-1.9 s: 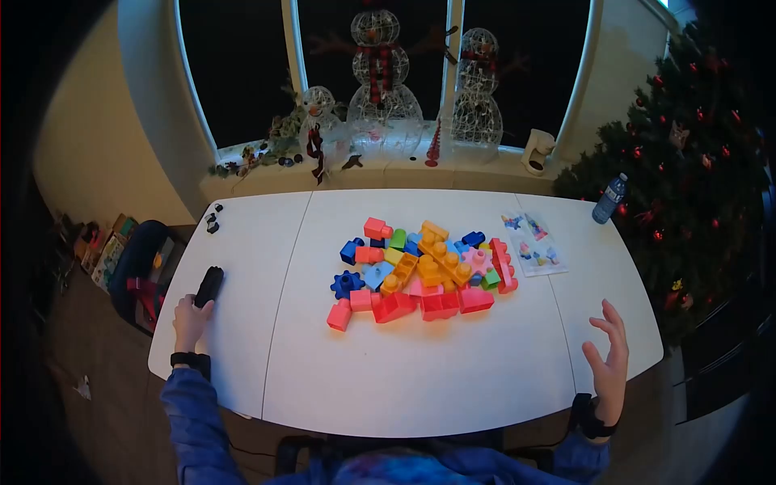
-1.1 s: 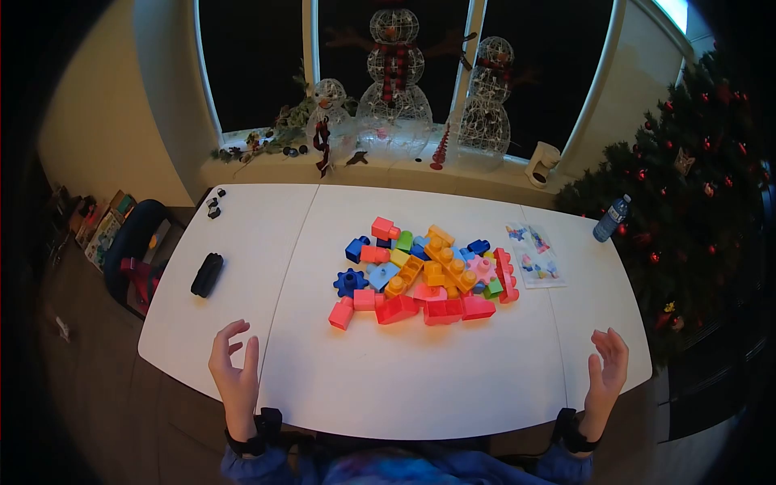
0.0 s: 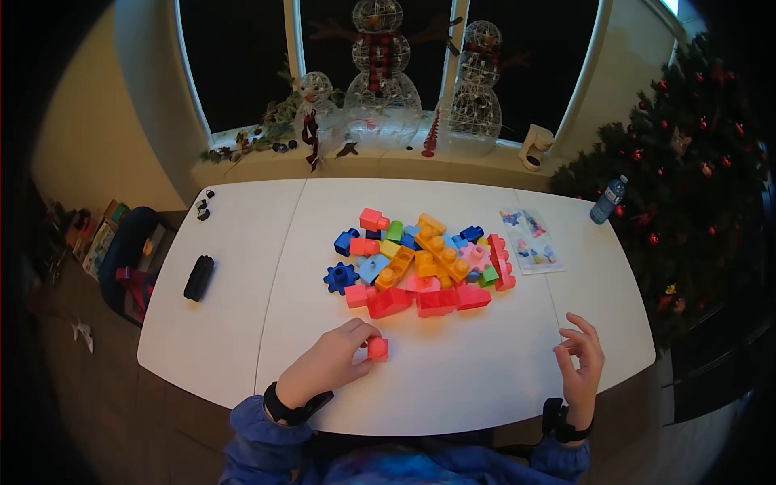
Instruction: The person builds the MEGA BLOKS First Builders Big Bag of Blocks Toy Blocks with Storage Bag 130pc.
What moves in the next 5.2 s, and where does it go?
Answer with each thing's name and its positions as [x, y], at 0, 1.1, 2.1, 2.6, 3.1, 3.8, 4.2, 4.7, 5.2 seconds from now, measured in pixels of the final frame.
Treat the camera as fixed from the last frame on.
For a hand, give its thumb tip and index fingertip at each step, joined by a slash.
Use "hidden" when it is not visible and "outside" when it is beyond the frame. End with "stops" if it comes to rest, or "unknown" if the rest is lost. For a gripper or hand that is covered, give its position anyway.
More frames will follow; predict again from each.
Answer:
pink one-stud block: [377, 349] [382, 356] [414, 348] stops
pink one-stud block: [358, 296] [356, 297] [389, 349] stops
pink one-stud block: [364, 247] [364, 247] [364, 247] [364, 247] [369, 247] [420, 291] [429, 324] [436, 344] [432, 347]
left hand: [372, 362]/[376, 337] [353, 312]/[352, 289] [390, 358]/[390, 341] [388, 334]/[388, 305] [358, 247]/[365, 234] [404, 306]/[415, 278] [419, 342]/[426, 311] [399, 358]/[399, 335] [402, 350]/[400, 330]
right hand: [557, 350]/[561, 335] [515, 361]/[521, 340] [417, 356]/[420, 343] [416, 353]/[419, 332] [421, 361]/[422, 341] [430, 338]/[441, 291] [439, 334]/[440, 312] [443, 352]/[443, 338] [434, 356]/[435, 339]

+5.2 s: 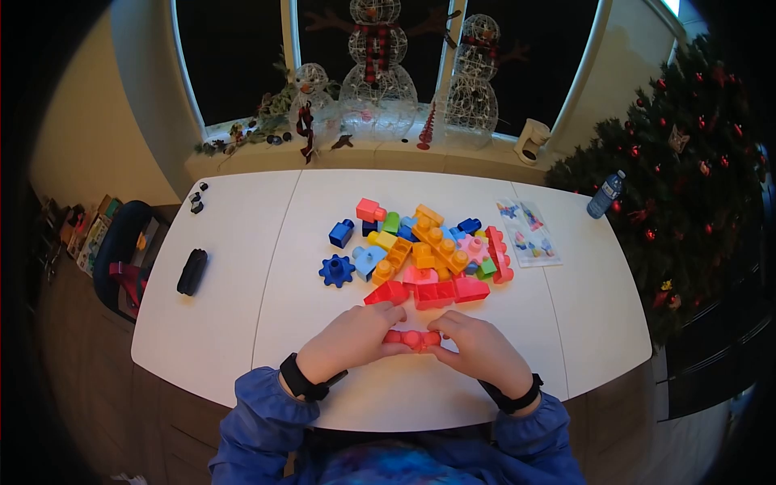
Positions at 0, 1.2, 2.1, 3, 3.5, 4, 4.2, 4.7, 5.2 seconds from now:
pink one-stud block: [370, 211] [415, 271] [453, 342] stops
red sloped block: [386, 295] [386, 295] [386, 295] [390, 295] [426, 313] [400, 342] [380, 362] stops
left hand: [401, 343]/[398, 323] [399, 284]/[415, 254] [396, 353]/[396, 330] [380, 311]/[378, 287] [406, 335]/[415, 315] [397, 362]/[399, 329] [378, 378]/[382, 349] [380, 374]/[381, 353] [393, 373]/[394, 329]
right hand: [433, 349]/[434, 332] [443, 316]/[454, 271] [454, 350]/[452, 334] [457, 342]/[461, 321] [423, 339]/[439, 297] [422, 362]/[416, 315] [435, 350]/[441, 301] [447, 336]/[451, 308] [440, 313]/[439, 293]

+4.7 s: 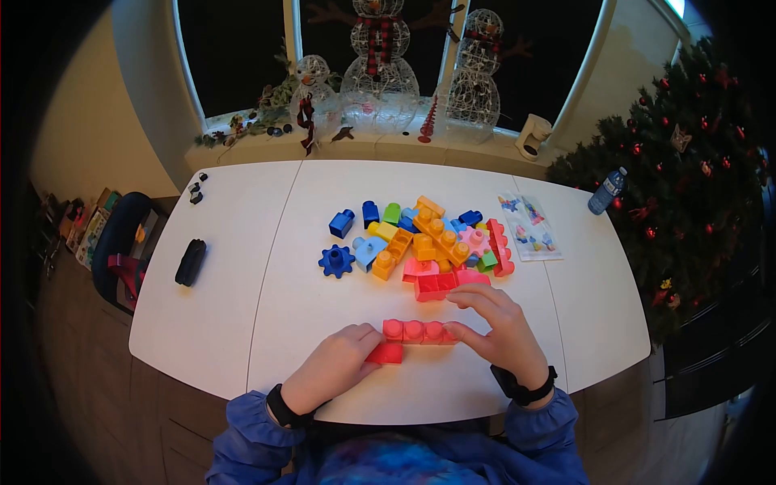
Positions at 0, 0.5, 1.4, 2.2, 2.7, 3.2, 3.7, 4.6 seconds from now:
red two-stud block: [435, 286] [434, 289] [453, 328] [429, 355] [422, 353] stops
red sloped block: [473, 279] [473, 279] [473, 279] [473, 279] [473, 279] [473, 279] [469, 283] [484, 318]
left hand: [380, 366]/[380, 344] [392, 365]/[394, 320] stops
right hand: [448, 328]/[452, 299] [441, 304]/[440, 284] [470, 345]/[472, 312] [448, 369]/[456, 352] [431, 368]/[452, 366] [463, 306]/[480, 298] [473, 298]/[475, 272] [490, 336]/[494, 304]

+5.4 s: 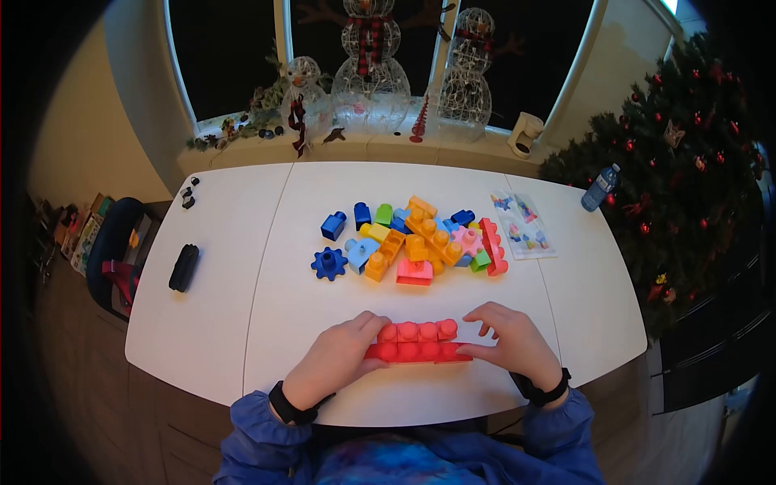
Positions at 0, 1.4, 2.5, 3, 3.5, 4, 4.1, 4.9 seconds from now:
long yellow four-stud block: [434, 238] [421, 323] stops
long pink four-stud block: [492, 246] [492, 246] [492, 246] [492, 246] [499, 250] [442, 318] [432, 332] [423, 348]
left hand: [384, 367]/[386, 327] [382, 336]/[383, 310] [381, 338]/[381, 321] [383, 339]/[380, 314] [382, 342]/[380, 321] [388, 348]/[385, 308] [389, 355]/[388, 316] [380, 363]/[377, 344]
right hand: [464, 349]/[468, 323] [461, 329]/[455, 309] [454, 336]/[451, 317] [495, 263]/[511, 256] [501, 266]/[513, 266] [473, 337]/[477, 310] [464, 352]/[466, 327] [459, 358]/[457, 340]

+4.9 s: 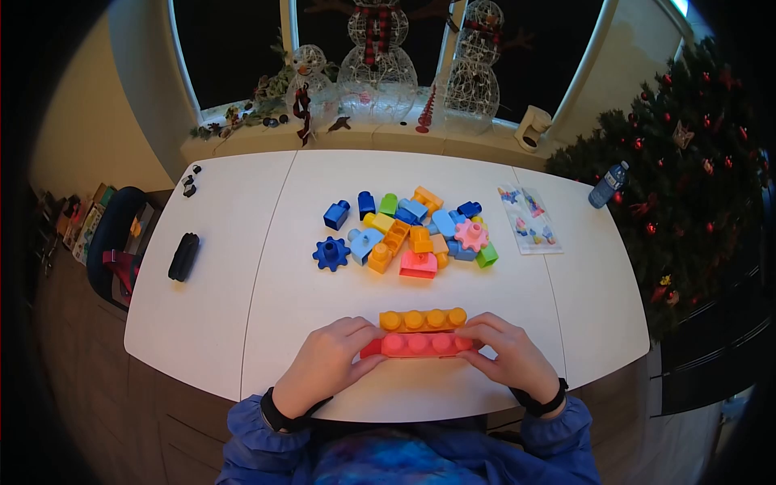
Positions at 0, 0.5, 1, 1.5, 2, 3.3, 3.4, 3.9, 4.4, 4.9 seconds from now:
yellow one-stud block: [380, 257] [380, 257] [380, 257] [380, 257] [380, 257] [377, 265] [374, 271] [388, 318] stops
left hand: [381, 358]/[379, 338] [380, 359]/[378, 344] [391, 358]/[380, 313] [390, 354]/[390, 311] [383, 354]/[389, 312] [371, 273]/[375, 256] [370, 281]/[375, 261] [384, 331]/[388, 306] [385, 304]/[386, 279] [400, 247]/[389, 228]
right hand: [462, 355]/[461, 337] [460, 357]/[458, 341] [465, 356]/[461, 320] [461, 354]/[456, 315] [454, 357]/[453, 320] stops

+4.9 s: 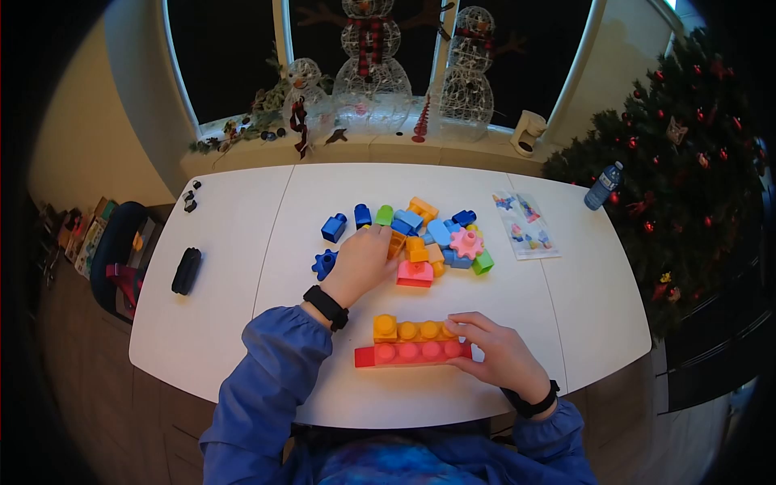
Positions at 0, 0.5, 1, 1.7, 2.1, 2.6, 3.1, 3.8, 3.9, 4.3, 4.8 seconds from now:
yellow two-stud block: [395, 245] [402, 261] [423, 301] [410, 337] stops
yellow two-stud block: [416, 250] [416, 250] [416, 250] [416, 250] [416, 250] [416, 250] [416, 250] [416, 249] [418, 248] [441, 277] [435, 324]
left hand: [396, 258]/[385, 239] [387, 281]/[386, 248] [410, 323]/[413, 280] [387, 367]/[387, 308] [391, 369]/[385, 310] stops
right hand: [451, 363]/[448, 328] [446, 351]/[456, 295] [424, 322]/[429, 269] [413, 362]/[409, 313] [407, 362]/[405, 314] [403, 365]/[400, 316] [423, 328]/[426, 280] [413, 255]/[421, 239] [418, 254]/[426, 236] [447, 289]/[450, 263] [429, 345]/[445, 324]

